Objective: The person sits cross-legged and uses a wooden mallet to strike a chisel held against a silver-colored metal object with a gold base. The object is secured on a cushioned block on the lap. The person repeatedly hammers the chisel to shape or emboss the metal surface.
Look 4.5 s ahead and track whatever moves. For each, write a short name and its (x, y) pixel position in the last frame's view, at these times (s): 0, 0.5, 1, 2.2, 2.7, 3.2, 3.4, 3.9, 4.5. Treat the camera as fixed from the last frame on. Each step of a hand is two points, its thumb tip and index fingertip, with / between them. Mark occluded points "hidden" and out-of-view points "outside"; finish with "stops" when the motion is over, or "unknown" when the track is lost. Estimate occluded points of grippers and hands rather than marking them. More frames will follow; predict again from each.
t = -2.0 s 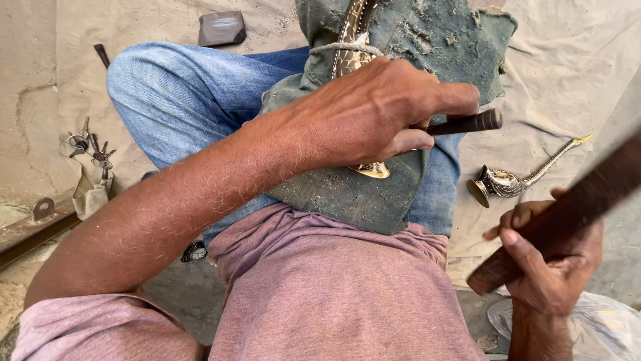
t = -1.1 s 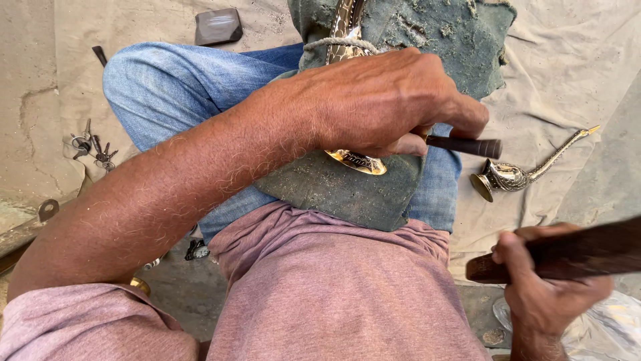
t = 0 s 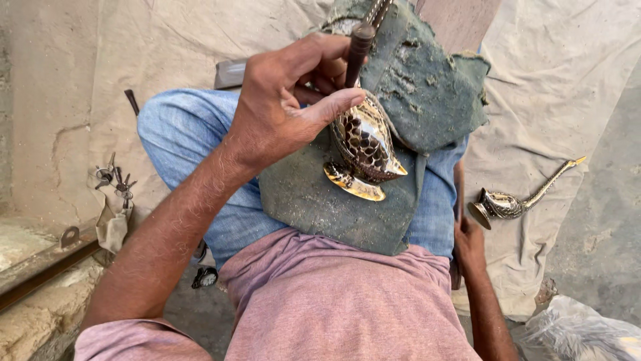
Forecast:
dark metal chisel: (357, 57) (411, 108) (403, 108) (352, 13) (383, 14) (423, 14) (443, 15) (452, 59) (314, 163)
wooden mallet stick: (458, 206) (554, 179) (508, 104) (502, 178) (439, 219) stops
engraved metal swan figurine: (363, 135) (363, 135) (363, 135) (363, 135) (366, 148) (370, 166) (372, 175) (392, 140) (397, 140)
thin rope loop: (381, 108) (381, 108) (381, 108) (381, 108) (381, 108) (381, 108) (381, 108) (381, 108) (373, 148)
left hand: (354, 101)/(350, 56) (402, 141)/(400, 111) (398, 141)/(399, 100) (363, 43)/(345, 35) unknown
right hand: (440, 204)/(442, 205) (500, 186)/(552, 160) (532, 169)/(548, 155) (477, 206)/(494, 193) (412, 219)/(422, 186) (391, 205)/(389, 172) (416, 194)/(420, 170) (415, 105)/(431, 72) (465, 103)/(462, 80)

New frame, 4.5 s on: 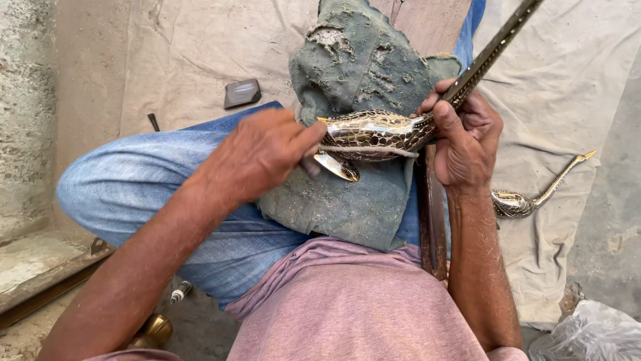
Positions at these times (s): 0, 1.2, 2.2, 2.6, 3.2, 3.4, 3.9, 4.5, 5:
dark metal chisel: (309, 165) (215, 25) (359, 180) (352, 253) (329, 216) (324, 196) (341, 177) (363, 151) (365, 127)
wooden mallet stick: (432, 216) (432, 216) (432, 216) (432, 216) (432, 216) (432, 216) (432, 216) (435, 201) (539, 165)
engraved metal swan figurine: (379, 135) (154, 82) (191, 100) stops
engraved metal swan figurine: (513, 205) (513, 205) (524, 137) (382, 148) (375, 172) (375, 168) (378, 159) stops
worn green cushion bag: (366, 70) (366, 70) (366, 70) (366, 70) (366, 70) (366, 70) (341, 84) (360, 107) (360, 107)
thin rope loop: (366, 149) (345, 170) (383, 178) (390, 213) (354, 205) (367, 205) hidden hidden hidden
left hand: (304, 155)/(307, 147) outside/(216, 9) (374, 173)/(360, 158) (363, 222)/(360, 217) (356, 208)/(337, 178) (359, 206)/(330, 155) (379, 202)/(352, 158) (343, 161)/(353, 141) (364, 154)/(362, 117)
right hand: (438, 97)/(436, 78) (532, 179)/(543, 186) (555, 127)/(567, 120) (434, 104)/(442, 84) (413, 136)/(436, 121) (423, 126)/(445, 115) (348, 69)/(356, 25) (431, 216)/(452, 162) (494, 214)/(521, 186)

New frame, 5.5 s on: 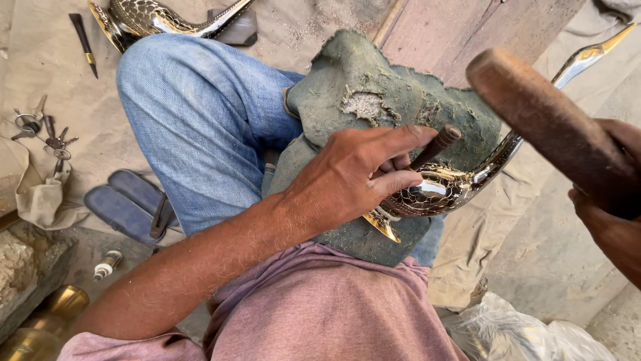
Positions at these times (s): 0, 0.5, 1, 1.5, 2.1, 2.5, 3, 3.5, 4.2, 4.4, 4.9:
dark metal chisel: (433, 149) (437, 152) (440, 152) (440, 148) (441, 150) (443, 148) (431, 166) (441, 168) (444, 175) (445, 176) (441, 186)
wooden mallet stick: (561, 135) (598, 104) (562, 162) (556, 159) (547, 156) (600, 167) (617, 178) (617, 122) (589, 174) (610, 184) (563, 203)
left hand: (419, 183)/(435, 132) (423, 186)/(438, 138) (420, 184)/(436, 140) (420, 182)/(437, 134) (424, 178)/(442, 133) (427, 177)/(445, 133) (420, 195)/(429, 153) (423, 200)/(440, 151) (426, 199)/(450, 155) (424, 198)/(448, 158) (422, 199)/(454, 171)
right hand: (567, 194)/(573, 194) (579, 208)/(589, 213) (576, 213)/(589, 222) (559, 198)/(580, 212) (564, 207)/(584, 224) (563, 209)/(582, 224) (567, 212)/(583, 227) (580, 212)/(596, 226) (592, 229)/(606, 243) (597, 235)/(610, 249) (578, 240)/(605, 222)

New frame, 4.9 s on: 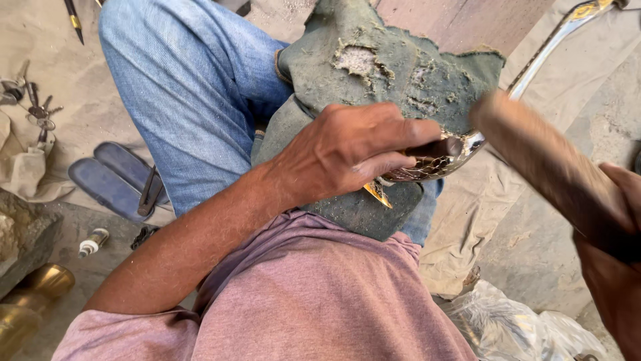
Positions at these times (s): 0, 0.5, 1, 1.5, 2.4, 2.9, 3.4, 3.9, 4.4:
dark metal chisel: (434, 148) (465, 175) (467, 184) (473, 192) stops
wooden mallet stick: (556, 175) (575, 234) (576, 263) (536, 228) (579, 239) (581, 262) (574, 234) (540, 219) (594, 247)
left hand: (414, 164)/(447, 130) (438, 186)/(483, 159) (429, 176)/(483, 170) (438, 192)/(489, 181) (437, 194)/(486, 182) (434, 193)/(486, 180) (435, 192)/(484, 180) (435, 193)/(486, 179) (440, 194)/(490, 177)
right hand: (569, 215)/(596, 198) (507, 253)/(525, 246) (529, 248)/(548, 246) (533, 251)/(551, 250) (533, 246)/(542, 252) (531, 234)/(546, 243) (539, 244)/(556, 250) (539, 236)/(550, 243) (532, 225)/(548, 230)

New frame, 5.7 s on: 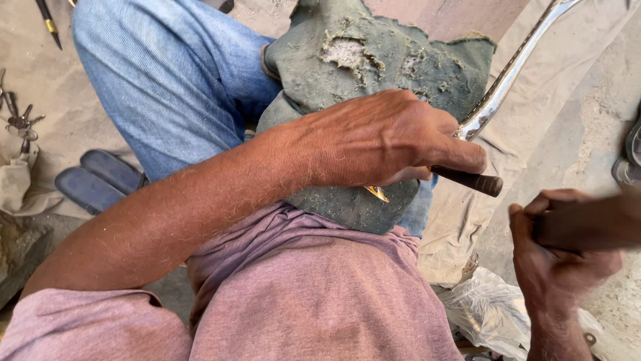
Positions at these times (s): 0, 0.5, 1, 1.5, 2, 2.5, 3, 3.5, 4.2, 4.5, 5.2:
dark metal chisel: (468, 178) (468, 179) (468, 181) (464, 173) (458, 163) (459, 169) stops
wooden mallet stick: (591, 223) (591, 251) (594, 234) (538, 210) (605, 244) (564, 199) (594, 221) (555, 198) (572, 204) (608, 239) (615, 235)
left hand: (434, 184)/(478, 161) (433, 183)/(487, 162) (432, 188)/(482, 167) (434, 185)/(477, 163) (425, 178)/(480, 149) (425, 185)/(481, 154) (422, 185)/(475, 152) (429, 187)/(474, 157) (423, 183)/(482, 147) (426, 181)/(482, 147) (423, 182)/(489, 150)
right hand: (523, 211)/(543, 209) (539, 222)/(549, 220) (541, 238)/(564, 234) (530, 226)/(544, 228) (552, 230)/(570, 237) (549, 222)/(568, 224) (533, 209)/(554, 207) (531, 207)/(559, 210) (544, 217)/(573, 211) (555, 228)/(573, 229) (555, 226)/(574, 229)

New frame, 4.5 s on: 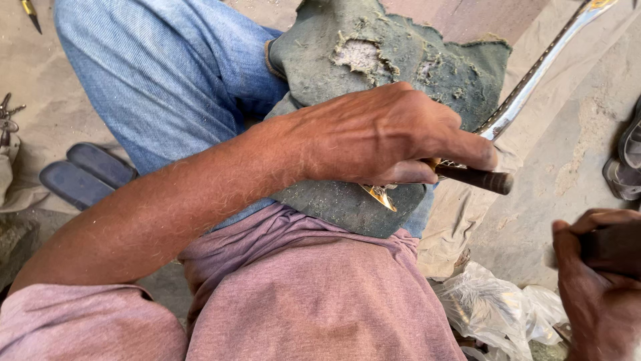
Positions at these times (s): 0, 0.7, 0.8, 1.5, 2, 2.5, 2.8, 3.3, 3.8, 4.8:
dark metal chisel: (474, 178) (475, 180) (471, 180) (453, 149) (448, 153) (470, 127) (478, 133) (476, 137) (479, 143) (477, 161)
wooden mallet stick: (606, 248) (612, 244) (607, 227) (524, 191) (613, 236) (503, 182) (600, 216) (584, 152) (576, 226) (579, 179)
left hand: (435, 190)/(498, 161) (433, 192)/(505, 165) (429, 193)/(503, 168) (424, 174)/(458, 147) (420, 173)/(464, 136) (440, 162)/(471, 112) (455, 165)/(483, 119) (441, 166)/(483, 115) (445, 166)/(489, 119) (439, 180)/(494, 140)
right hand: (554, 234)/(573, 236) (554, 232)/(572, 236) (557, 238)/(577, 236) (532, 230)/(549, 213) (582, 206)/(606, 208) (529, 233)/(541, 211) (564, 201)/(575, 205) (551, 194)/(559, 201) (551, 195)/(558, 206) (550, 225)/(567, 208)

